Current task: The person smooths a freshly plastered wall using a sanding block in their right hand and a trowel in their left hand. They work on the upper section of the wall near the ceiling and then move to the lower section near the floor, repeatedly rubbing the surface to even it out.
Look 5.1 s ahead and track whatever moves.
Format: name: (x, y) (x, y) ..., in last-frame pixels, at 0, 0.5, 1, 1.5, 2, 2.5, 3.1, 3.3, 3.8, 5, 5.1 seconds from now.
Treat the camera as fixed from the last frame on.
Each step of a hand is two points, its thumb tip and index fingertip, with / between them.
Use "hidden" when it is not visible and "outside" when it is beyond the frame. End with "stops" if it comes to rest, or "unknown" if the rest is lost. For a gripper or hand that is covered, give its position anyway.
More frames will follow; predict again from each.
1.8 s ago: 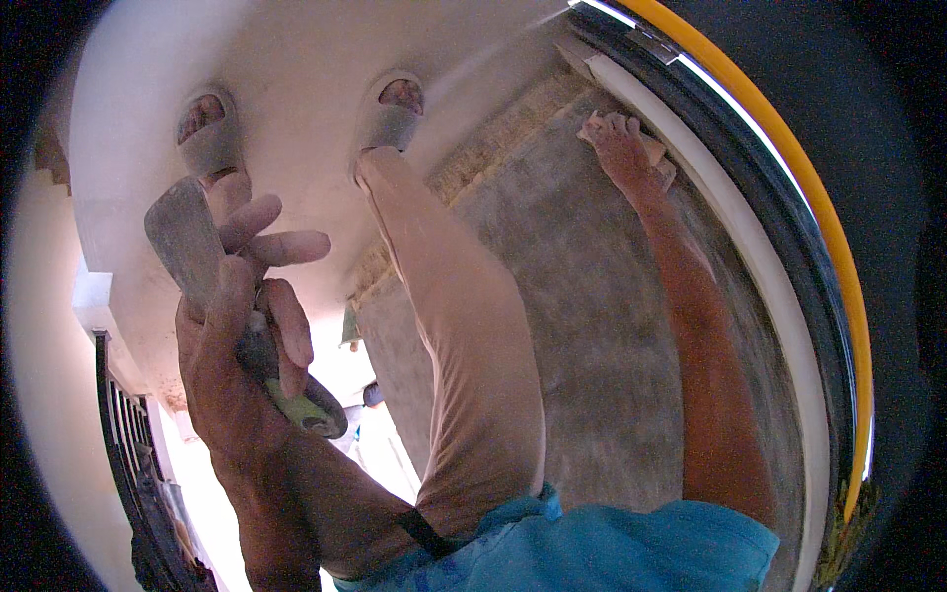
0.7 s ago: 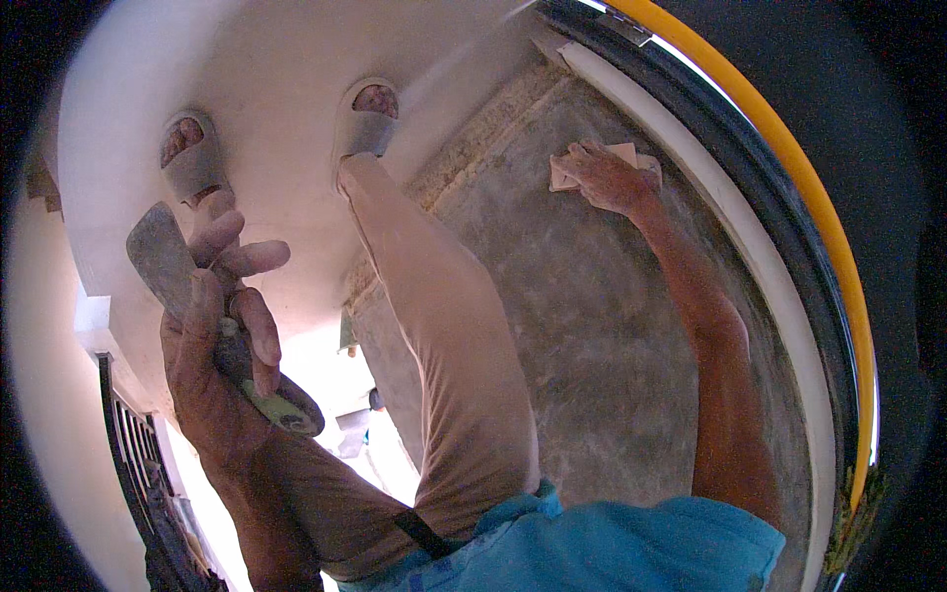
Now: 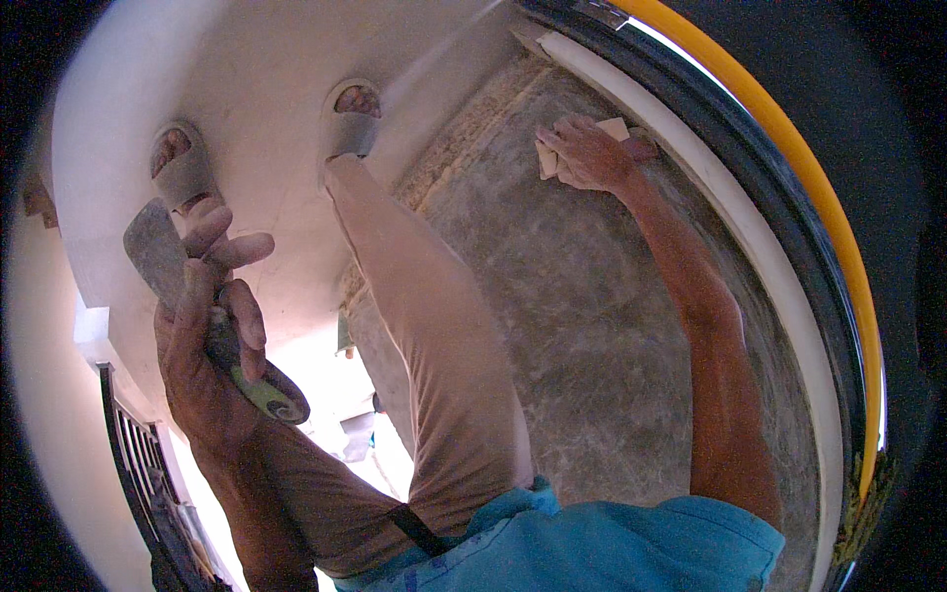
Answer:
putty knife with green and black handle: (210, 317) (210, 320) (204, 321) (203, 316) (200, 313) (199, 314) (202, 307) (191, 318) (192, 323) (198, 315) (198, 316)
folded sandpaper block: (592, 149) (617, 183) (618, 179) (633, 184) (654, 200) (669, 218) (678, 221) (659, 224) (669, 222) (679, 204) (681, 208)
left hand: (212, 296)/(235, 224) (223, 249)/(216, 219) (220, 259)/(217, 230) (226, 238)/(211, 217) (216, 250)/(206, 225) (232, 267)/(212, 229) (214, 246)/(211, 216) (217, 264)/(210, 233) (215, 261)/(190, 226) (221, 252)/(213, 221) (223, 253)/(213, 220)
right hand: (564, 168)/(543, 131) (586, 202)/(569, 164) (586, 195)/(568, 161) (600, 196)/(585, 160) (620, 202)/(614, 163) (633, 225)/(630, 182) (643, 224)/(641, 181) (628, 237)/(616, 193) (642, 221)/(634, 185) (652, 195)/(646, 161) (651, 196)/(647, 163)

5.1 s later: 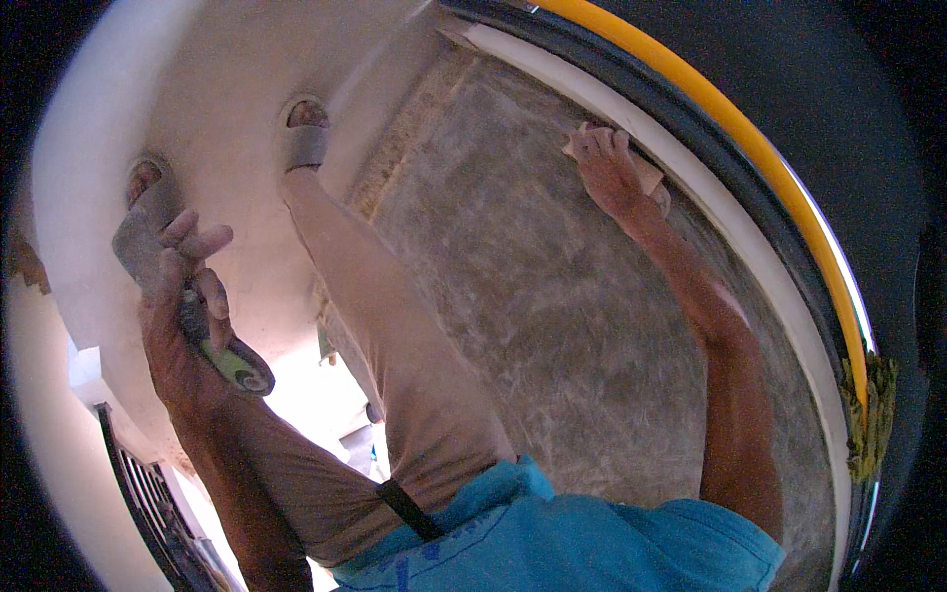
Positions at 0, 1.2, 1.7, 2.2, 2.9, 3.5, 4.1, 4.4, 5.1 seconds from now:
folded sandpaper block: (620, 166) (616, 156) (617, 158) (596, 143) (562, 188) (533, 211) (517, 180) (529, 147) (585, 136)
left hand: (207, 248)/(194, 225) (198, 245)/(199, 222) (192, 246)/(196, 223) (203, 261)/(206, 234) (200, 241)/(213, 224) (205, 226)/(200, 217) (193, 257)/(207, 236) (196, 251)/(204, 234) (193, 249)/(211, 225)
right hand: (590, 160)/(582, 129) (582, 155)/(559, 130) (579, 156)/(560, 137) (563, 144)/(545, 129) (521, 184)/(508, 171) (494, 209)/(485, 196) (485, 178)/(473, 165) (486, 156)/(473, 142) (549, 131)/(533, 115)

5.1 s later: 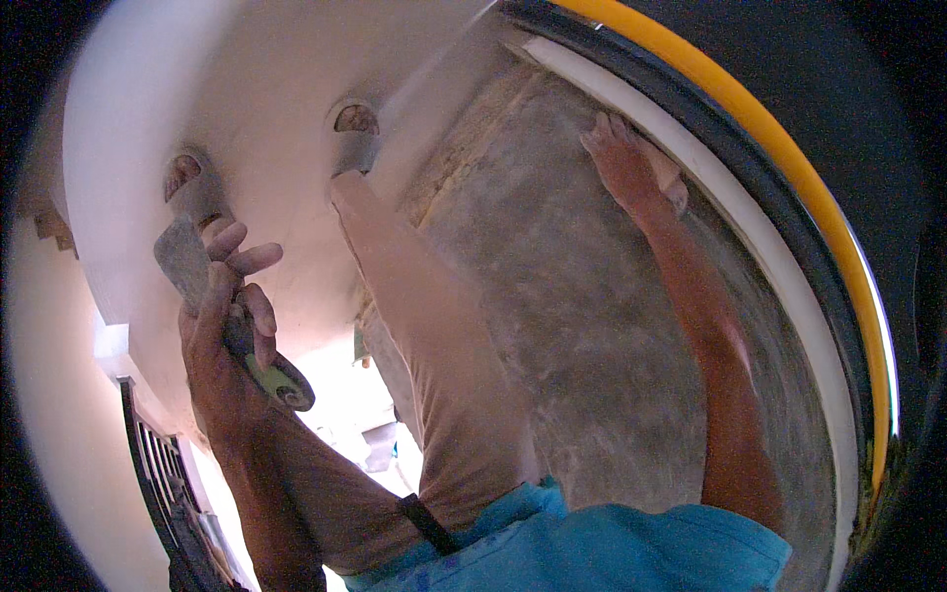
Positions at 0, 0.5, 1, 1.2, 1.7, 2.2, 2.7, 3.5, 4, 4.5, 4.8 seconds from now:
putty knife with green and black handle: (232, 320) (220, 320) (227, 302) (223, 311) (222, 314) (227, 300) (218, 315) (231, 297) (231, 310) (232, 320) (226, 315)
folded sandpaper block: (642, 163) (661, 186) (709, 237) (682, 208) (685, 224) (707, 232) (664, 192) (651, 296) (592, 311) (573, 266) (646, 162)
left hand: (221, 264)/(243, 236) (225, 266)/(227, 225) (234, 263)/(231, 220) (232, 258)/(222, 208) (237, 268)/(229, 226) (234, 243)/(239, 215) (215, 250)/(217, 215) (225, 241)/(226, 208) (224, 253)/(223, 216) (220, 263)/(219, 224) (220, 262)/(217, 223)
right hand: (605, 154)/(590, 136) (635, 186)/(612, 162) (681, 232)/(658, 205) (652, 203)/(630, 178) (658, 215)/(636, 188) (669, 228)/(648, 199) (629, 198)/(607, 170) (616, 282)/(599, 262) (580, 268)/(567, 250) (571, 225)/(557, 208) (605, 152)/(592, 135)

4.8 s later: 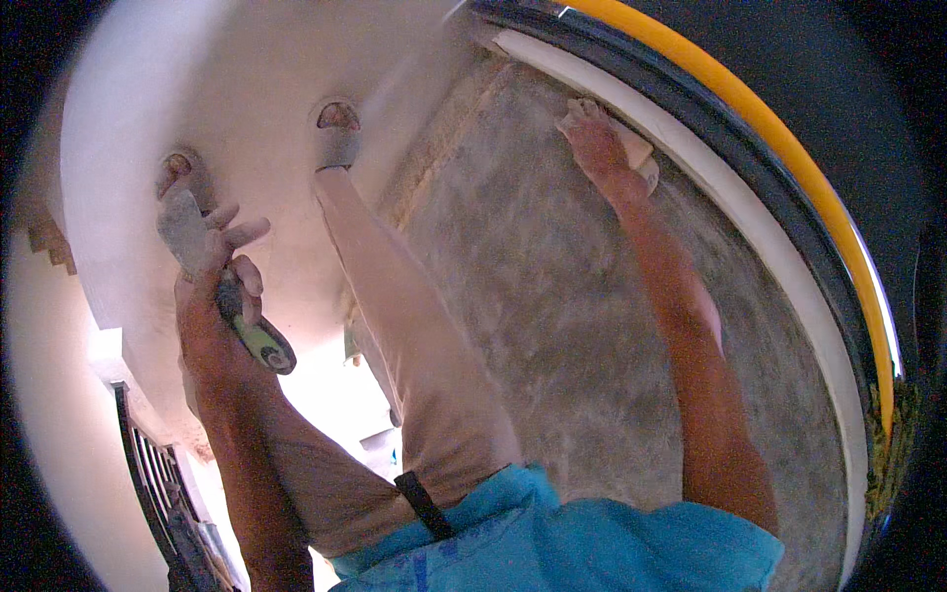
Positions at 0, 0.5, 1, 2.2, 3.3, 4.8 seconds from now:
putty knife with green and black handle: (225, 287) (225, 298) (220, 299) (127, 402) (141, 451) (147, 437)
folded sandpaper block: (614, 145) (610, 137) (608, 142) (667, 258) (542, 323) (624, 274)
left hand: (223, 232)/(218, 205) (229, 243)/(224, 215) (228, 246)/(226, 219) (102, 373)/(105, 347) (121, 419)/(119, 404) (133, 401)/(130, 394)
right hand: (574, 138)/(561, 123) (570, 136)/(556, 125) (574, 142)/(553, 125) (630, 237)/(624, 218) (519, 284)/(518, 267) (590, 261)/(585, 236)

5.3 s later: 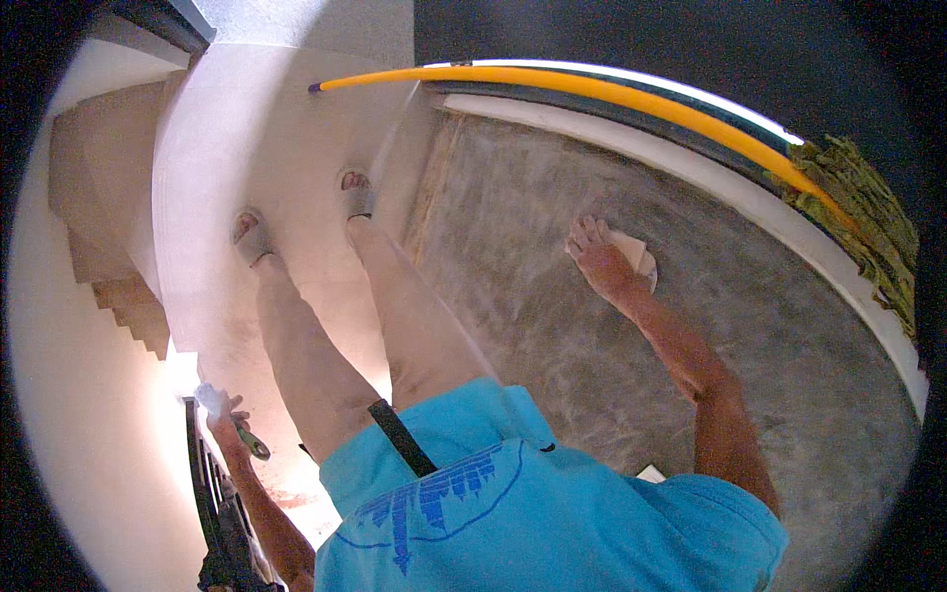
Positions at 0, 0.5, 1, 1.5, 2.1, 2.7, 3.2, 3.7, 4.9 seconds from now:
putty knife with green and black handle: (234, 422) (233, 416) (217, 417) (179, 365) (343, 285) (186, 360) (229, 456) (270, 480) (274, 446)
folded sandpaper block: (616, 255) (595, 295) (565, 292) (537, 299) (383, 283) (205, 350) (241, 442) (282, 467) (287, 433)
left hand: (227, 389)/(226, 391) (228, 389)/(228, 391) (214, 385)/(214, 387) (186, 326)/(183, 323) (398, 273)/(372, 235) (212, 328)/(195, 310) (233, 427)/(219, 419) (270, 454)/(255, 449) (280, 424)/(256, 409)
right hand: (590, 248)/(579, 232) (586, 267)/(574, 249) (596, 285)/(590, 263) (513, 267)/(511, 242) (399, 250)/(399, 189) (522, 223)/(525, 206) (577, 232)/(576, 202) (566, 202)/(562, 172) (573, 200)/(571, 167)

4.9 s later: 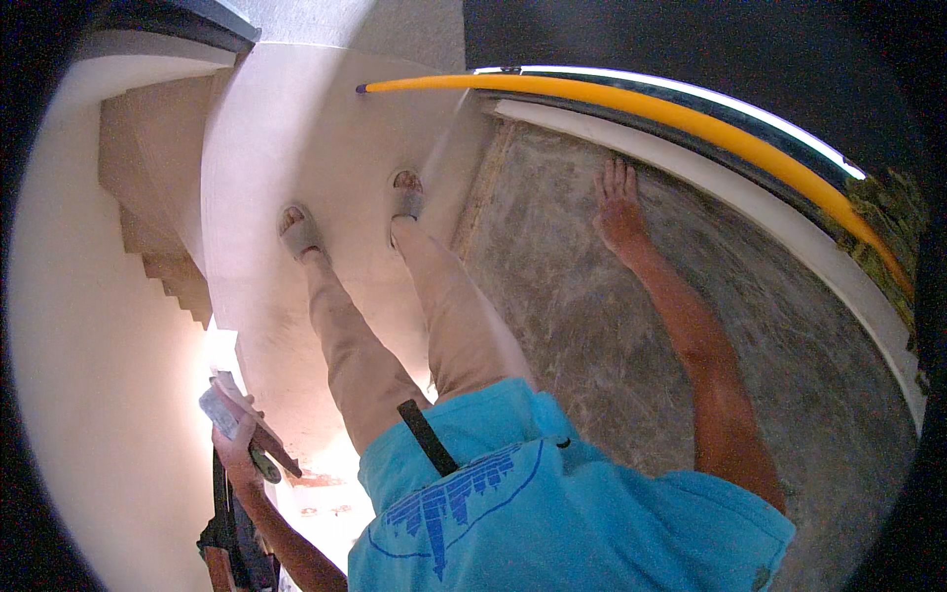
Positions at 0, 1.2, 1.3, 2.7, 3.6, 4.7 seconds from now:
putty knife with green and black handle: (241, 435) hidden hidden (363, 245) stops
folded sandpaper block: (256, 425) (250, 351) (256, 337) (381, 222) (508, 174) (592, 159)
left hand: (246, 415)/(233, 396) (211, 337)/(217, 315) (219, 325)/(228, 300) (363, 216)/(371, 218) (374, 224)/(370, 208) (359, 217)/(366, 205)
right hand: (600, 212)/(599, 173) (546, 185)/(536, 153) (546, 184)/(538, 152) (398, 254)/(393, 211) (511, 195)/(500, 164) (579, 176)/(574, 160)

